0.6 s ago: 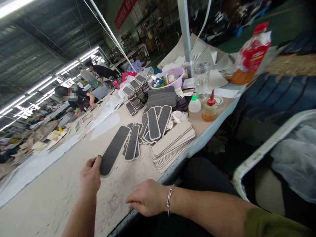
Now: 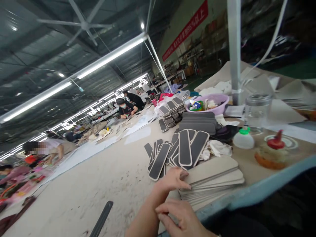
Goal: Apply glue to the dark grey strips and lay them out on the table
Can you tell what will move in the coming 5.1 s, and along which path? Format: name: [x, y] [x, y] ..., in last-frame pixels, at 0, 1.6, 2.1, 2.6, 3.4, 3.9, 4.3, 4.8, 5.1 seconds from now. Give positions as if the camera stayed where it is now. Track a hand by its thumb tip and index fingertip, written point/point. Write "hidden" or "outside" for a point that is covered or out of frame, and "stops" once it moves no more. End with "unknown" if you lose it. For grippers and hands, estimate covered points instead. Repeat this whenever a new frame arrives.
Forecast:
dark grey strip: [101, 221] outside [92, 232] [123, 222] [136, 217] [137, 214] [137, 213] [137, 215] [139, 215]
beige backing strip: [208, 170] hidden [145, 221] [146, 225] stops
left hand: [192, 188]/[188, 179] outside outside unknown

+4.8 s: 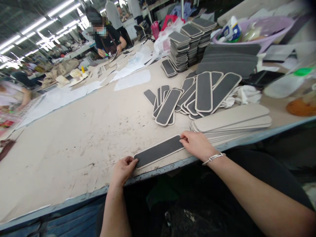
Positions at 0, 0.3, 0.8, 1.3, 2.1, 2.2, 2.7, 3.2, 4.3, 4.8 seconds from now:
left hand: [137, 159]/[134, 165] [138, 159]/[135, 165] [138, 159]/[132, 167] [136, 161]/[133, 167] [137, 161]/[133, 166] [137, 161]/[133, 166] [137, 160]/[132, 166] [129, 156]/[128, 156] [151, 157]/[143, 146] [146, 158]/[140, 151]
right hand: [183, 140]/[183, 140] [183, 139]/[183, 137] [182, 139]/[184, 137] [181, 140]/[183, 138] [182, 140]/[183, 138] [183, 138]/[183, 137] [159, 169]/[159, 147] [170, 157]/[172, 139] [173, 157]/[176, 137] [176, 150]/[178, 134]

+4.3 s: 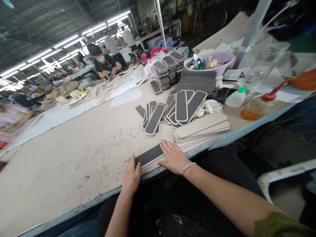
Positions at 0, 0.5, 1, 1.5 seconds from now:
dark grey strip: [150, 155] [147, 159] [143, 159] [151, 155]
left hand: [140, 164]/[134, 155] [136, 165]/[131, 160] [122, 170]/[121, 168] [128, 166]/[128, 166]
right hand: [158, 162]/[161, 144] [160, 155]/[161, 141] [163, 139]/[163, 142] [173, 132]/[170, 139]

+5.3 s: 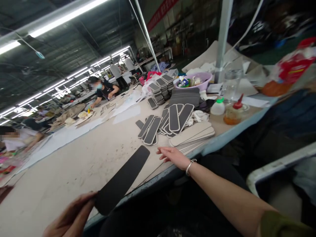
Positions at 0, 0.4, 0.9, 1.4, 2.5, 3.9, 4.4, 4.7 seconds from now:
dark grey strip: [123, 179] [146, 163] [149, 168] stops
left hand: [98, 197]/[98, 191] [125, 175]/[122, 173] [131, 176]/[129, 178] [131, 176]/[130, 177] [133, 176]/[130, 178] [134, 179]/[130, 179] [133, 179]/[131, 177] [133, 179]/[133, 177]
right hand: [161, 150]/[157, 150] [168, 146]/[166, 144] [166, 152]/[165, 148] [166, 153]/[166, 150] [167, 153]/[167, 151] [167, 153]/[167, 151] [167, 153]/[167, 154] [160, 154]/[159, 150]

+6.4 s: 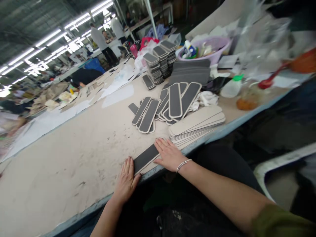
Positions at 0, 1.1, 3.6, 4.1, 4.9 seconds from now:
dark grey strip: [146, 158] [145, 111] hidden [144, 112] [144, 112]
beige backing strip: [148, 164] [153, 112] hidden [147, 112] [147, 112]
dark grey strip: hidden hidden hidden outside [126, 166]
beige backing strip: [195, 120] [195, 120] hidden [141, 161] [142, 165]
left hand: [139, 173]/[134, 158] [146, 114]/[139, 113] unknown
right hand: [154, 160]/[155, 142] [161, 154]/[155, 145] unknown

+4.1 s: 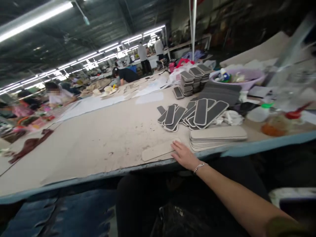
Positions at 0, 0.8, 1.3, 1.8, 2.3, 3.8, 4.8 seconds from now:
dark grey strip: outside [157, 143] [160, 149] [162, 149] [162, 149] [161, 149] [165, 147]
right hand: [172, 154]/[170, 146] [181, 138]/[178, 138] [181, 141]/[180, 140] [182, 142]/[181, 141] [180, 143]/[181, 141] [179, 144]/[181, 143] [171, 144]/[172, 138]

